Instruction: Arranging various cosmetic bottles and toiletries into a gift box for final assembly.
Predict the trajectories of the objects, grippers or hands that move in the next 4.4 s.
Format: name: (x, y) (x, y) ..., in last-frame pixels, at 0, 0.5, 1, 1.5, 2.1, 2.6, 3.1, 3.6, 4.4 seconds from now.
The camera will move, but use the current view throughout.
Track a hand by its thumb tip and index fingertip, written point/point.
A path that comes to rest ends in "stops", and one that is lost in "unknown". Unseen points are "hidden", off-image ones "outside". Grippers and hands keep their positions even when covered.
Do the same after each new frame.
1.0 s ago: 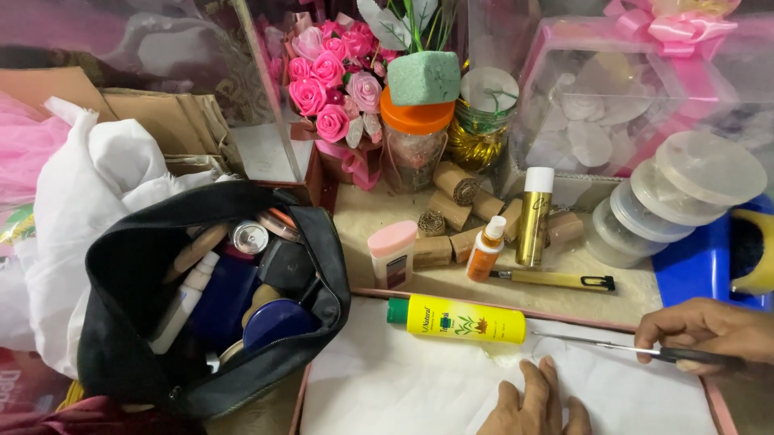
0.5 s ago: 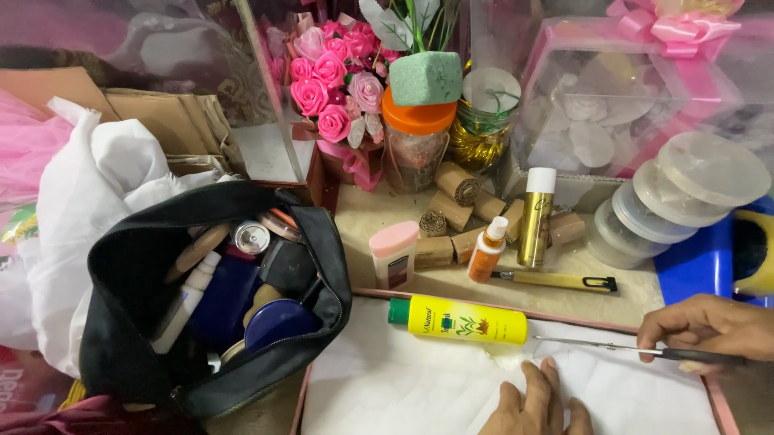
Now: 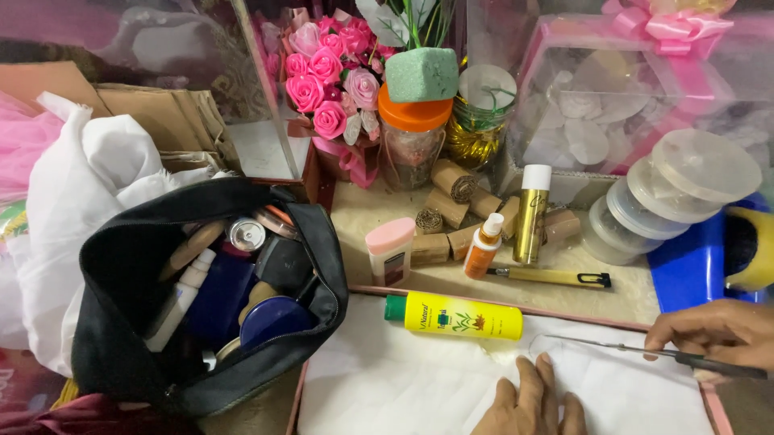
black-handled scissors: (669, 354) (650, 357) (649, 358) (637, 349) (637, 338) (639, 321) (709, 409) (683, 399) outside
left hand: (561, 413)/(565, 391) (564, 408)/(537, 378) (559, 406)/(557, 381) (561, 344)/(561, 343) (549, 329)/(545, 333) (551, 323)/(552, 325) (548, 328)/(551, 329) (542, 327)/(552, 323) (664, 326)/(636, 315)
right hand: (684, 363)/(651, 360) (699, 371)/(646, 354) (694, 366)/(641, 355) (719, 368)/(645, 339) (720, 353)/(648, 319) (729, 337)/(658, 295) (759, 431)/(709, 409) outside/(685, 398) outside

